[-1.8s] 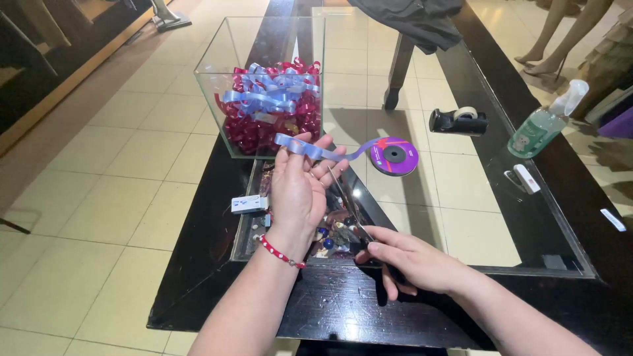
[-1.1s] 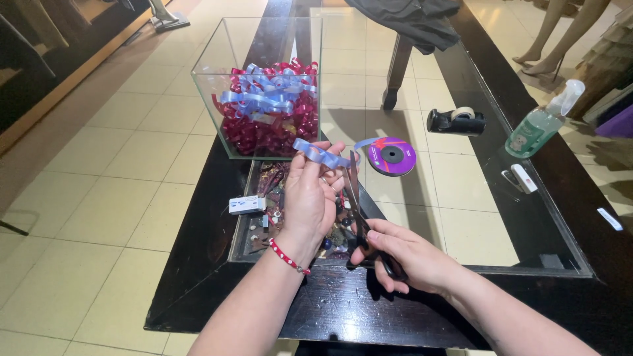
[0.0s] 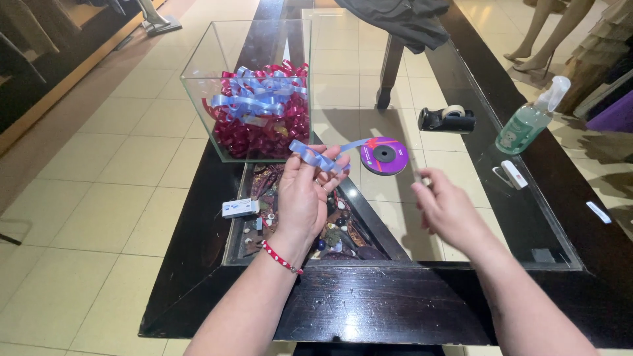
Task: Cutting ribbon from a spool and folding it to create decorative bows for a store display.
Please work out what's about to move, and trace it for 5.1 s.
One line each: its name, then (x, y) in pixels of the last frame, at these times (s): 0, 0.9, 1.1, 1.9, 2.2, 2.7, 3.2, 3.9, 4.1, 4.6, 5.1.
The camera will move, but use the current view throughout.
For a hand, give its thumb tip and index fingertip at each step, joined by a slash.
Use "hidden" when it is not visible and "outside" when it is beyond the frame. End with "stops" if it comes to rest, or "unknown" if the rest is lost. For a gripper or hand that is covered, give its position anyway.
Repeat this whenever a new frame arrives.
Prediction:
black-handled scissors: (407, 206) (493, 178) stops
finished blue ribbon bow: (315, 158) (412, 248) (422, 266) hidden hidden hidden hidden hidden hidden hidden hidden
blue ribbon strip folded into a bow: (352, 145) (352, 145) (386, 208) (389, 205) (390, 208) (393, 214) (412, 227) (410, 211) (409, 202) stops
left hand: (308, 151)/(320, 148) (408, 241)/(422, 250) (414, 262)/(411, 274) (253, 47)/(255, 38) (359, 159)/(360, 167) (381, 185)/(376, 184) (397, 169)/(384, 172) (404, 218)/(412, 205) (392, 203)/(400, 199) stops
right hand: (415, 186)/(414, 178) (413, 187)/(411, 192) (382, 225)/(379, 222) (387, 217)/(377, 224) (382, 218)/(378, 233) (393, 231)/(390, 243) (403, 252)/(397, 260) (403, 213)/(392, 225) (407, 208)/(393, 216) (408, 212)/(404, 208) (401, 208)/(405, 199)

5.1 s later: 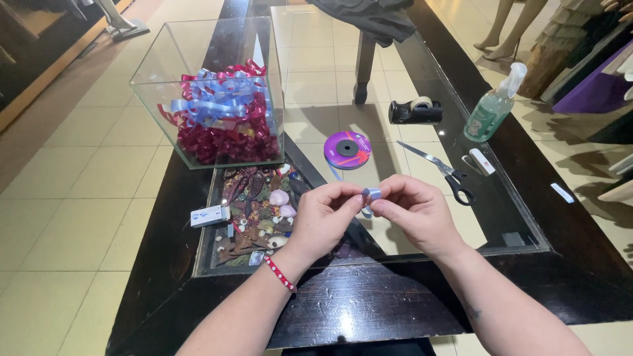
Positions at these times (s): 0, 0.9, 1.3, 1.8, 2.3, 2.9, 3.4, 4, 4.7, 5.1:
blue ribbon strip folded into a bow: (372, 195) (382, 186) (376, 179) (372, 191) (375, 189) (369, 203) (368, 202) (360, 208) (353, 216) (360, 205)
left hand: (361, 198)/(368, 192) (352, 185)/(358, 178) (341, 188)/(344, 186) (350, 186)/(339, 143) (367, 199)/(370, 181) (363, 197)/(369, 186) (361, 196)/(364, 190) (360, 198)/(361, 187) (349, 195)/(360, 188) (360, 195)/(361, 179)
right hand: (370, 205)/(374, 196) (380, 198)/(383, 193) (401, 186)/(404, 182) (371, 208)/(373, 203) (373, 201)/(374, 196) (370, 206)/(372, 199) (367, 210)/(366, 202) (381, 196)/(374, 190) (376, 196)/(358, 177) (366, 198)/(362, 190)

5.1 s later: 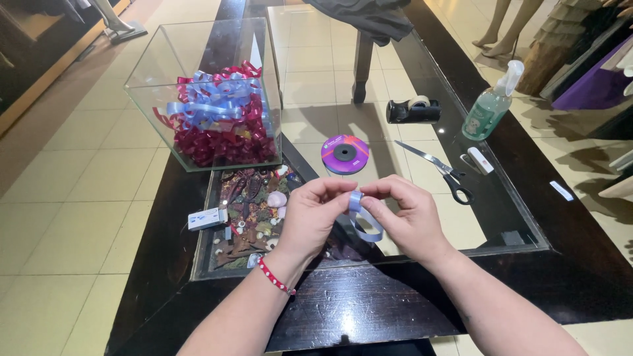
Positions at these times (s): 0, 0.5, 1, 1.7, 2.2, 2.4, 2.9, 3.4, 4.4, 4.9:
blue ribbon strip folded into a bow: (357, 206) (367, 205) (356, 207) (368, 208) (344, 194) (343, 193) (350, 198) (363, 207) (341, 194) (357, 208)
left hand: (357, 196)/(358, 180) (363, 202)/(362, 191) (359, 198)/(359, 195) (365, 203)/(366, 200) (346, 186)/(347, 183) (345, 182)/(347, 178) (353, 188)/(354, 186) (359, 200)/(365, 195) (347, 183)/(353, 179) (360, 203)/(363, 202)
right hand: (363, 199)/(359, 191) (370, 198)/(367, 199) (366, 201)/(365, 201) (372, 202)/(372, 206) (352, 223)/(354, 218) (346, 227)/(344, 229) (363, 199)/(359, 202) (364, 200)/(365, 198) (349, 227)/(350, 221) (379, 192)/(373, 198)

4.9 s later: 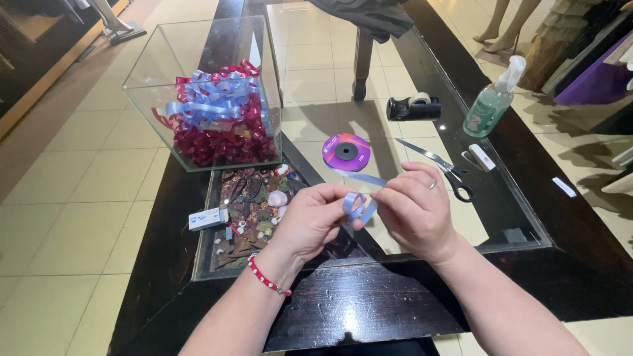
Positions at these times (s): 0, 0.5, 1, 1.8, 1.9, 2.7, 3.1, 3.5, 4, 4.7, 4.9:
blue ribbon strip folded into a bow: (357, 207) (363, 216) (365, 221) (356, 200) (357, 200) (373, 203) (370, 203) (359, 204) (357, 209) stops
left hand: (360, 201)/(363, 200) (367, 214)/(369, 212) (370, 218)/(372, 214) (361, 194)/(360, 190) (359, 193)/(359, 189) (362, 200)/(364, 191) (364, 198)/(364, 190) (369, 199)/(368, 195) (369, 204)/(367, 200) stops
right hand: (379, 190)/(373, 196) (382, 185)/(380, 190) (381, 186)/(380, 191) (377, 188)/(376, 180) (368, 196)/(367, 190) (367, 195)/(366, 198) (371, 195)/(368, 196) (366, 194)/(363, 199) (365, 196)/(363, 203) (370, 201)/(369, 205) (377, 183)/(377, 174)

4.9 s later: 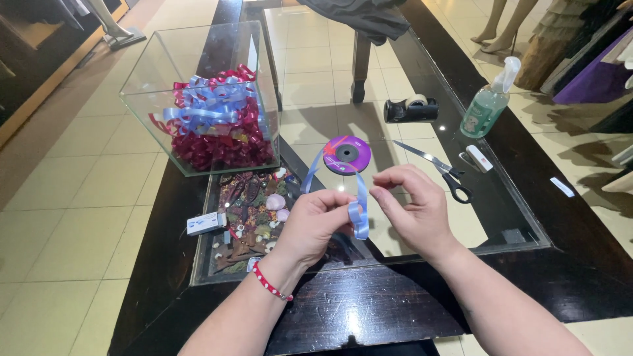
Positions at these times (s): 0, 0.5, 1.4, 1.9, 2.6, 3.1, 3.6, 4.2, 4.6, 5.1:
blue ribbon strip folded into a bow: (358, 216) (362, 226) (345, 206) (350, 200) (350, 202) (353, 206) (367, 204) (352, 202) stops
left hand: (366, 209)/(365, 205) (368, 222)/(367, 219) (350, 202)/(350, 198) (352, 195)/(349, 189) (354, 197)/(353, 191) (360, 199)/(359, 194) (359, 202)/(360, 198) (361, 198)/(361, 198) (360, 202)/(358, 202) (358, 200)/(355, 200)
right hand: (374, 186)/(374, 177) (371, 183)/(373, 179) (369, 186)/(365, 181) (365, 196)/(355, 187) (361, 201)/(355, 192) (360, 202)/(354, 192) (359, 201)/(360, 198) (367, 194)/(361, 192) (363, 197)/(362, 198) (363, 198)/(361, 199)

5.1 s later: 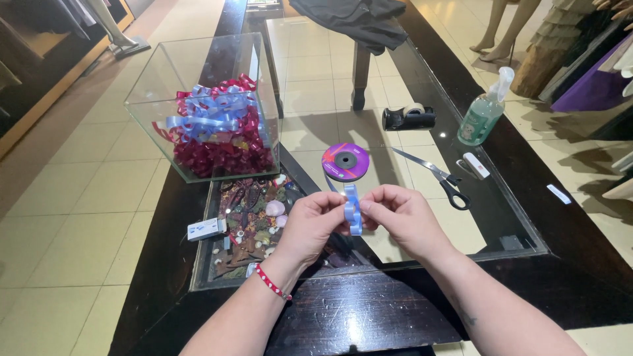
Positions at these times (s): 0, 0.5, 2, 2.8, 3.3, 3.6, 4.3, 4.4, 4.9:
blue ribbon strip folded into a bow: (352, 210) (353, 212) (361, 213) (345, 211) (337, 209) (337, 207) (342, 208) (342, 208) (347, 212)
small white stapler: (475, 166) (475, 166) (475, 166) (475, 166) (470, 165) (473, 161) (378, 188) (377, 193) (374, 202)
left hand: (356, 207)/(353, 207) (356, 207)/(355, 206) (354, 214)/(357, 209) (347, 207)/(346, 205) (342, 206)/(338, 200) (341, 204)/(339, 198) (340, 205)/(340, 196) (340, 206)/(342, 197) (345, 208)/(348, 202)
right hand: (361, 204)/(359, 206) (360, 209)/(359, 207) (357, 209)/(356, 212) (364, 197)/(361, 199) (483, 153)/(491, 148) (471, 164)/(479, 163) (377, 196)/(368, 179) (373, 198)/(365, 183) (367, 212)/(363, 188)

